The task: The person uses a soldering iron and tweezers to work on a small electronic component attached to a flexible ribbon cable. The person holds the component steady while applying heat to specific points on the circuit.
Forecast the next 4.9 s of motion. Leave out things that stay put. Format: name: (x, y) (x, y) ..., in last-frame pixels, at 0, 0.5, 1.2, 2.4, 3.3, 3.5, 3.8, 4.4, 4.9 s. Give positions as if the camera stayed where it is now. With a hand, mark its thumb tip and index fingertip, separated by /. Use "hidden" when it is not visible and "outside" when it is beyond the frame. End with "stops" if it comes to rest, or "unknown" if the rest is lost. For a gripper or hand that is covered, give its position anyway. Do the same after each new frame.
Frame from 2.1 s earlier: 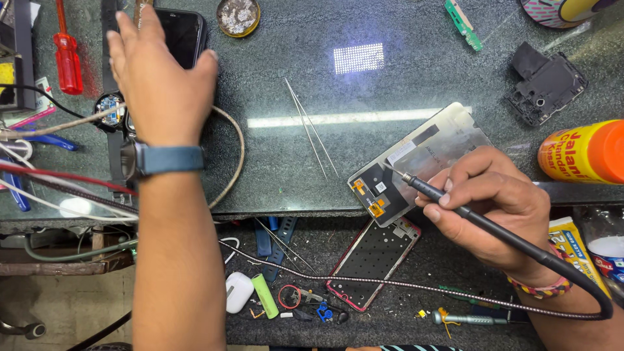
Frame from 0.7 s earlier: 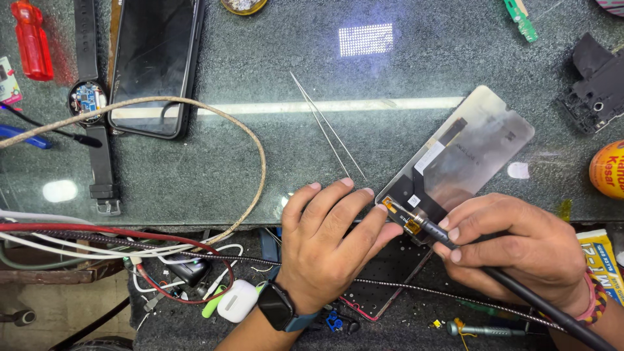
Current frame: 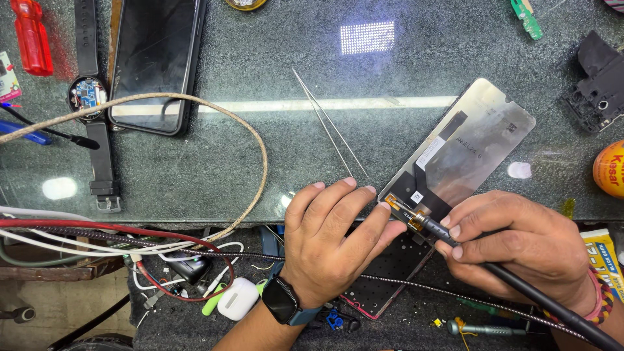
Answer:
black soldering iron: (495, 269) (495, 270) (495, 270) (496, 270) (498, 269) (512, 260) (510, 257) (526, 251) (527, 250)
silver phone display panel with ribbon cable: (457, 156) (457, 157) (457, 157) hidden (456, 158) (456, 158) (456, 159) (457, 166) (459, 171)
right hand: (440, 253)/(457, 247) (439, 254)/(457, 248) (439, 256)/(455, 249) (437, 253)/(455, 248) (440, 248)/(461, 246) (451, 244)/(483, 239) (452, 235)/(487, 232) (468, 230)/(493, 225) (470, 227)/(489, 224)

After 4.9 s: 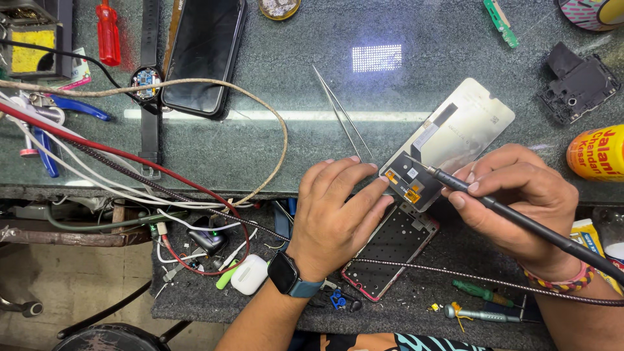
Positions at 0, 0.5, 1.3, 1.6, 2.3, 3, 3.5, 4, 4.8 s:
black soldering iron: (507, 213) (505, 213) (485, 211) (483, 209) (484, 208) (485, 207) (487, 208) (484, 221) (481, 228)
right hand: (458, 197)/(474, 191) (454, 204)/(470, 196) (444, 207)/(462, 197) (444, 206)/(464, 196) (445, 206)/(462, 195) (442, 204)/(459, 195) (446, 205)/(463, 194) (441, 214)/(457, 208) (437, 224)/(446, 212)

